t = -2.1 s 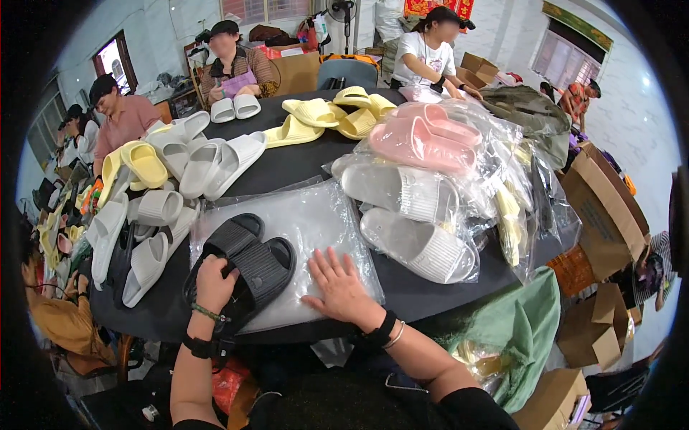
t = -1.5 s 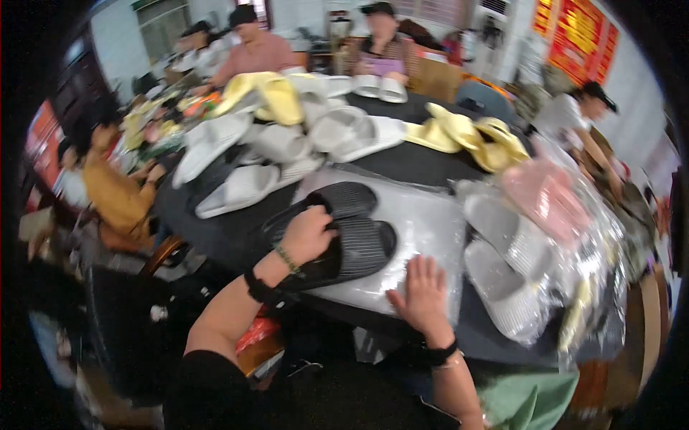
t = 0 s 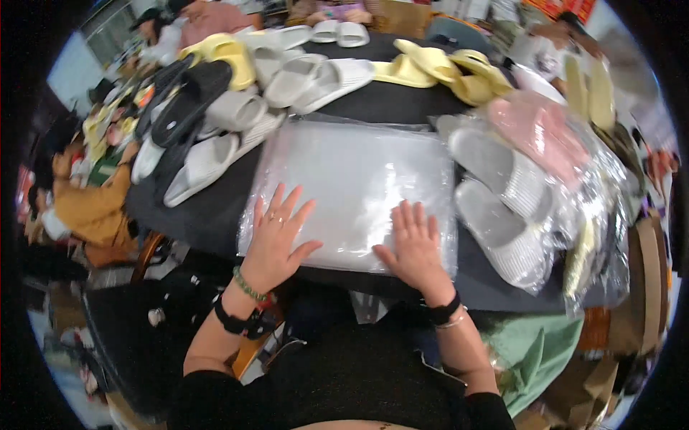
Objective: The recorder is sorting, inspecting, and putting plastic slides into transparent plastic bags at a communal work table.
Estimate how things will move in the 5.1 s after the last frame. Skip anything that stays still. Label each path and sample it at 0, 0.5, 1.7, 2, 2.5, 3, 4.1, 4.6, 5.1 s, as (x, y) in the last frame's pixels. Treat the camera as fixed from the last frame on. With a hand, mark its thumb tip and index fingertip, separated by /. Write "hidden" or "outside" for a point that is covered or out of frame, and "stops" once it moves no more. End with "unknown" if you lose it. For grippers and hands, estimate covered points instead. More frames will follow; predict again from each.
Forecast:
pair of white ribbed slides: (502, 204) (502, 204) (495, 209) (502, 208) (552, 221) (398, 171) (351, 178) (340, 172) (347, 177)
clear plastic bag: (502, 204) (502, 204) (483, 202) (490, 197) (535, 202) (386, 155) (361, 166) (354, 161) (358, 166)
left hand: (315, 241)/(307, 200) (344, 242)/(346, 213) (337, 237)/(337, 209) (345, 235)/(347, 210) (335, 229)/(336, 202) (334, 230)/(332, 204) (328, 227)/(323, 206) (271, 145)/(272, 133) (300, 144)/(294, 145)
right hand: (378, 245)/(400, 208) (371, 246)/(394, 209) (514, 237)/(521, 233) (524, 228)/(527, 223) (577, 238)/(574, 220) (446, 167)/(445, 153) (417, 209)/(443, 177) (411, 204)/(440, 178) (420, 214)/(438, 188)

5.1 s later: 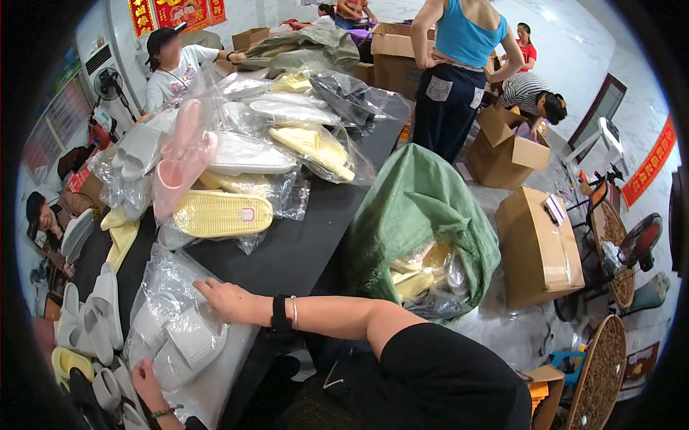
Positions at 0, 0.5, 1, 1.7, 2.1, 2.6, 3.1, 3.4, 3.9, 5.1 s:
pair of white ribbed slides: (177, 342) (179, 348) (180, 349) (182, 352) (181, 353) (182, 354) (181, 353) (181, 357) (180, 355) (183, 341)
clear plastic bag: (177, 325) (179, 330) (180, 332) (180, 335) (180, 337) (180, 338) (180, 336) (180, 339) (179, 337) (183, 326)
left hand: (144, 359)/(145, 363) (125, 375)/(138, 376) (125, 364)/(131, 368) (156, 394)/(156, 393) (171, 407)/(164, 401) (179, 417)/(175, 411) (150, 387)/(151, 389) (144, 397)/(148, 392) (117, 367)/(121, 359) (174, 348)/(153, 328)
right hand: (215, 305)/(199, 282) (219, 311)/(200, 291) (182, 324)/(168, 286) (232, 339)/(188, 291) (222, 337)/(189, 290) unknown

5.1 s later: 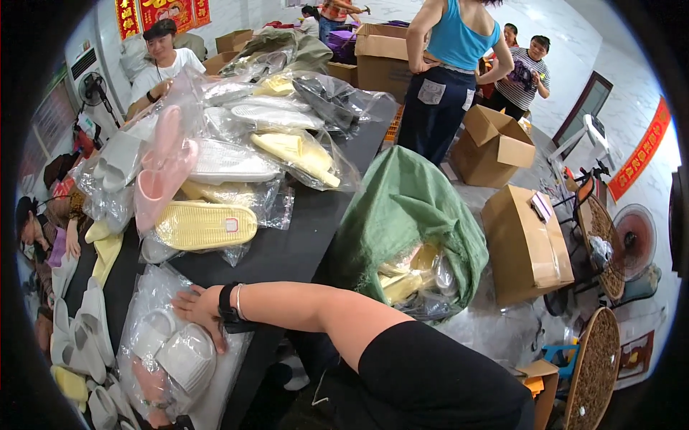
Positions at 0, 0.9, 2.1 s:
pair of white ribbed slides: (172, 357) (113, 418) (138, 398)
left hand: (164, 365)/(141, 346) (133, 394)/(119, 383) (144, 394)/(146, 406)

